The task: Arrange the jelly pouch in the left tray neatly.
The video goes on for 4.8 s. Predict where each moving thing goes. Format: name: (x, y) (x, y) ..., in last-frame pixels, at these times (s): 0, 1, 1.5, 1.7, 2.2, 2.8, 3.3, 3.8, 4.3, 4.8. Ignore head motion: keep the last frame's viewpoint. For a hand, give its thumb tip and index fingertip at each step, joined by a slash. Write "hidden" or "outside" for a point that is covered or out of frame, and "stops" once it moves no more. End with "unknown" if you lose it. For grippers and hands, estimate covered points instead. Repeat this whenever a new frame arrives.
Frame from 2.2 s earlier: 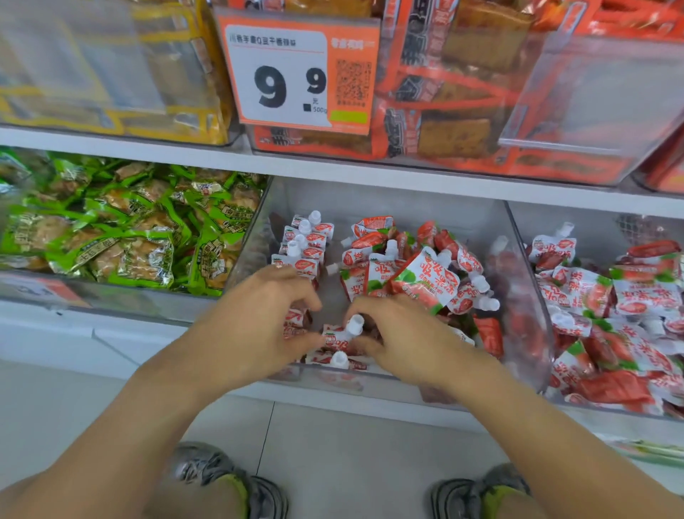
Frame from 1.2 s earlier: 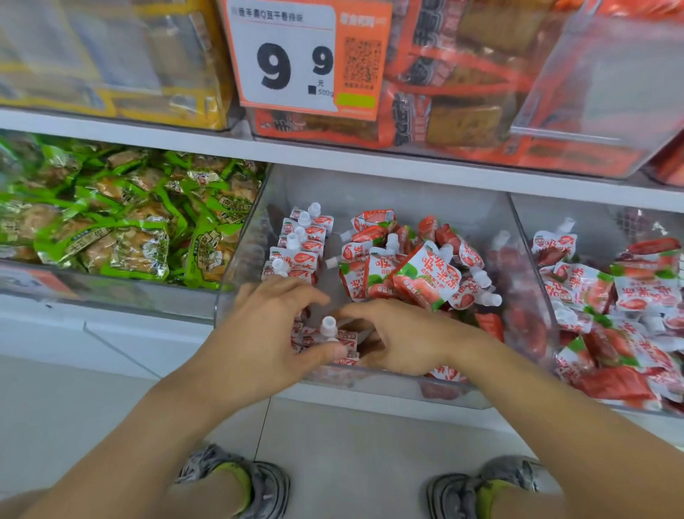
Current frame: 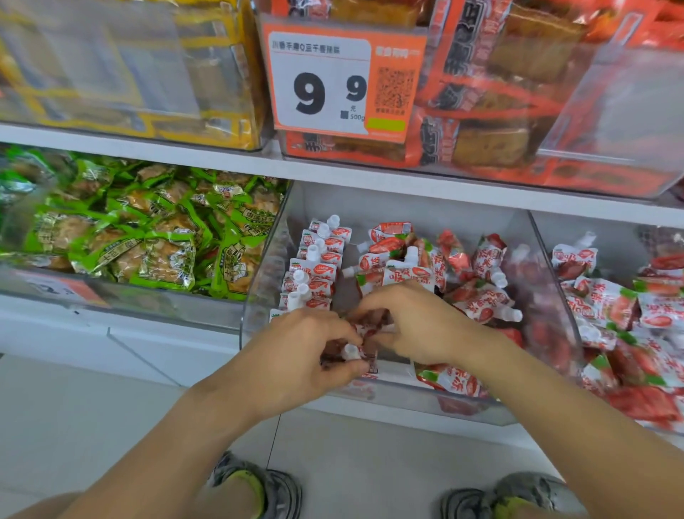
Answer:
red and white jelly pouch: (374, 326) (369, 323) (357, 329) (363, 332) (363, 332) (355, 331) stops
red and white jelly pouch: hidden hidden hidden hidden (408, 299) (340, 277) (301, 269) (294, 246) (295, 262) (307, 259)
red and white jelly pouch: hidden hidden hidden hidden hidden hidden (374, 295) (356, 291) (357, 291) (352, 310)
left hand: (372, 363)/(363, 346) (365, 362)/(363, 342) (354, 325)/(342, 301) (369, 320)/(369, 297) (376, 335)/(361, 332) (343, 287)/(344, 271) (301, 258)/(305, 283) (297, 250)/(305, 258) (305, 270)/(302, 266) (317, 263)/(310, 258)
right hand: (366, 342)/(348, 323) (339, 312)/(358, 306) (368, 331)/(342, 321) (391, 338)/(347, 315) (403, 318)/(420, 259) (363, 278)/(355, 252) (390, 311)/(358, 282) (352, 294)/(359, 280) (358, 294)/(343, 269) (362, 312)/(344, 296)

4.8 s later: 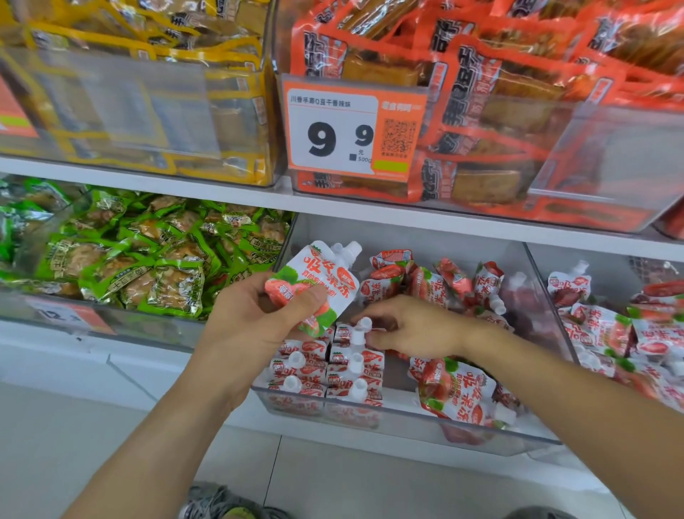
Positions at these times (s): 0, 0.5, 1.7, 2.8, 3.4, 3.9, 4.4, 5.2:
red and white jelly pouch: (314, 287) (354, 290) (336, 289) (377, 304) (371, 316) (371, 337) (372, 332) (378, 336)
red and white jelly pouch: hidden hidden (396, 329) (438, 292) (373, 291) (363, 314) (385, 307) (373, 313)
left hand: (325, 292)/(316, 286) (366, 308)/(352, 279) (355, 290)/(349, 277) (387, 315)/(382, 304) (385, 355)/(367, 340) (379, 352)/(365, 342) (374, 344)/(364, 314) (381, 344)/(378, 317)
right hand: (365, 339)/(347, 322) (384, 301)/(379, 280) (396, 352)/(382, 312) (427, 299)/(434, 278) (364, 299)/(396, 298) (394, 324)/(336, 302) (381, 320)/(364, 307) (386, 305)/(353, 287)

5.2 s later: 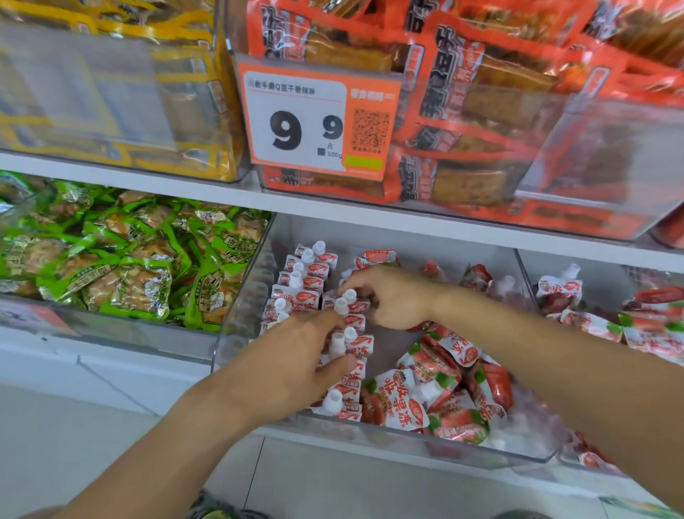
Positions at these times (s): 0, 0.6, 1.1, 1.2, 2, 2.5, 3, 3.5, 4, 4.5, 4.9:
red and white jelly pouch: (355, 345) (357, 342) (355, 344) (354, 344) (356, 342) (355, 342) (355, 342) (351, 323) stops
red and white jelly pouch: (353, 300) (359, 283) (357, 276) (356, 282) (353, 292) (347, 286) (346, 288) (351, 288) stops
red and white jelly pouch: (375, 259) hidden hidden hidden (366, 268) (360, 266) (353, 270) (350, 272) (347, 273) (355, 261) (355, 261)
red and white jelly pouch: hidden hidden hidden hidden hidden hidden hidden (405, 300) (405, 300) (408, 299) (407, 285)
left hand: (358, 353)/(356, 323) (373, 330)/(363, 273) (366, 327)/(362, 281) (366, 327)/(360, 283) (360, 313)/(352, 270) (359, 324)/(352, 284) (355, 328)/(352, 284) (356, 331)/(352, 284) (356, 330)/(353, 290) (355, 331)/(352, 290) (349, 296)/(345, 275)
right hand: (369, 309)/(335, 289) (366, 293)/(347, 269) (363, 279)/(364, 260) (375, 283)/(364, 276) (371, 271)/(358, 252) (383, 262)/(374, 247) (368, 309)/(353, 262) (379, 282)/(345, 274) (355, 267)/(343, 265) (404, 314)/(397, 281) (391, 288)/(409, 272)

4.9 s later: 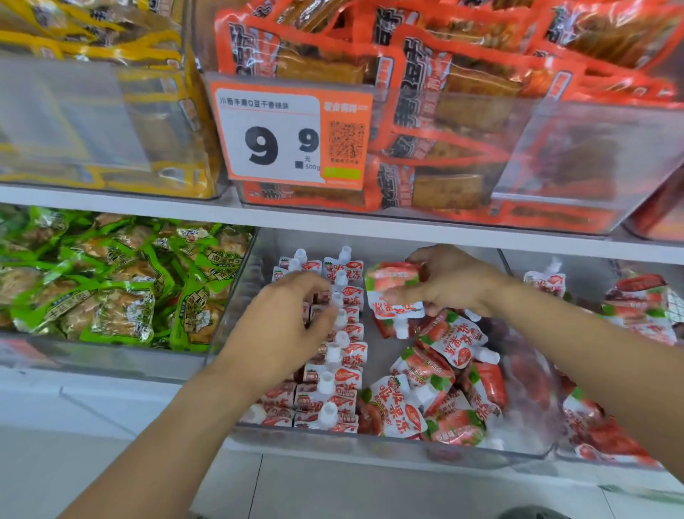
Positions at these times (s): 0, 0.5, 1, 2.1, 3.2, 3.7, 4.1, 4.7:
red and white jelly pouch: (343, 270) (353, 273) (351, 291) (344, 283) hidden hidden hidden hidden
red and white jelly pouch: (394, 290) (419, 289) (390, 259) (343, 268) stops
red and white jelly pouch: (391, 407) (391, 407) (391, 407) (391, 407) (396, 408) (415, 430) (406, 428) (403, 428)
red and white jelly pouch: (422, 371) (422, 371) (422, 371) (422, 371) (423, 383) (417, 381) (418, 363) (397, 399)
left hand: (338, 305)/(333, 284) (374, 282)/(353, 243) (350, 284)/(347, 282) (292, 396)/(296, 334) (410, 434)/(388, 402) (432, 463)/(405, 424) (417, 462)/(398, 431) (428, 464)/(404, 385)
right hand: (380, 294)/(397, 277) (387, 299)/(396, 283) (393, 267)/(398, 258) (358, 378)/(357, 331) (451, 417)/(434, 373) (437, 398)/(394, 332) (428, 381)/(420, 337) (444, 376)/(408, 394)

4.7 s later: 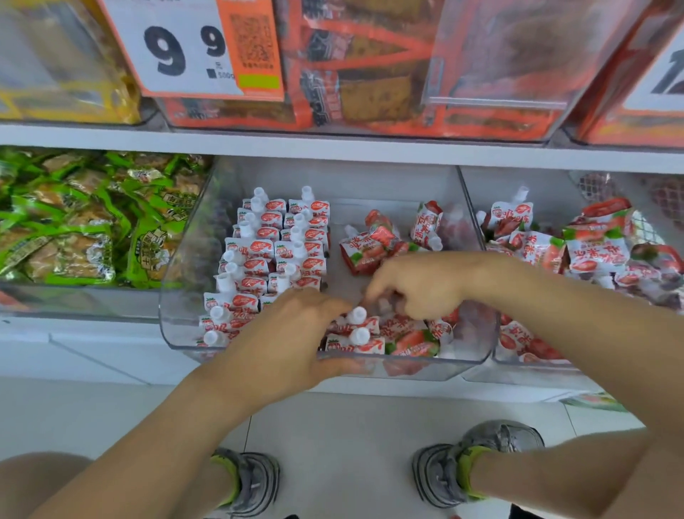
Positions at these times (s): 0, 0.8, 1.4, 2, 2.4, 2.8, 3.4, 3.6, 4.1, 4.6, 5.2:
red and white jelly pouch: (411, 338) (401, 329) (352, 306) (354, 304) (352, 308) (351, 306) (350, 304) (347, 301) (351, 305) stops
red and white jelly pouch: hidden hidden hidden (399, 271) (391, 252) (353, 265) (349, 269) (351, 267) (352, 290) stops
red and white jelly pouch: hidden hidden hidden hidden (391, 294) (391, 294) (391, 294) (391, 294) (391, 294) (392, 285) (366, 234)
left hand: (373, 370)/(359, 309) (367, 362)/(353, 328) (373, 371)/(354, 295) (378, 328)/(365, 306) (379, 337)/(362, 310) (374, 336)/(366, 298) (372, 331)/(363, 296) (366, 325)/(357, 295) (377, 355)/(377, 258) (378, 343)/(367, 292) (376, 340)/(368, 287)
right hand: (401, 301)/(367, 319) (406, 336)/(402, 308) (368, 300)/(345, 296) (407, 279)/(393, 240) (389, 275)/(393, 236) (362, 278)/(340, 253) (345, 273)/(337, 266) (336, 270)/(329, 269) (387, 288)/(352, 275) (406, 307)/(395, 265) (374, 250)/(382, 222)

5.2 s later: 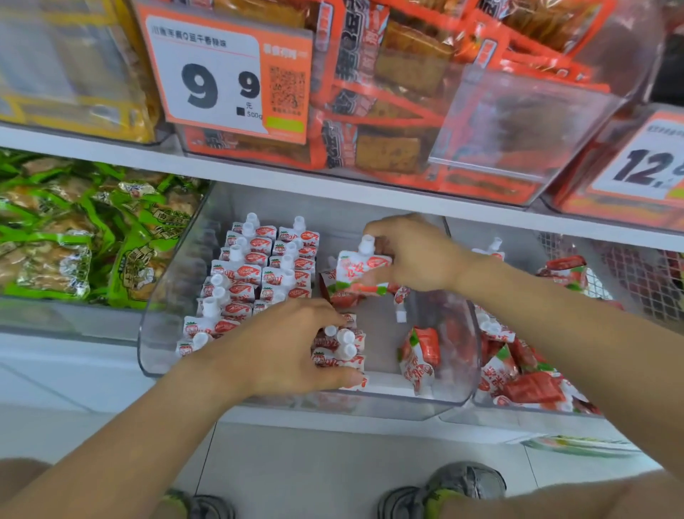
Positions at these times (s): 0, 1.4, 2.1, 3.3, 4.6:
red and white jelly pouch: (361, 272) (333, 297) (341, 286) hidden hidden
red and white jelly pouch: (338, 293) (338, 278) (339, 288) (349, 284) (346, 289)
red and white jelly pouch: hidden (373, 288) (373, 288) (383, 266) (349, 264)
left hand: (365, 378)/(356, 322) (349, 337)/(354, 288) (363, 382)/(349, 282) (363, 300)/(355, 300) (357, 285)/(353, 281)
right hand: (363, 285)/(372, 259) (332, 287)/(332, 264) (339, 294)/(325, 283) (393, 296)/(383, 267) (407, 302)/(389, 278)

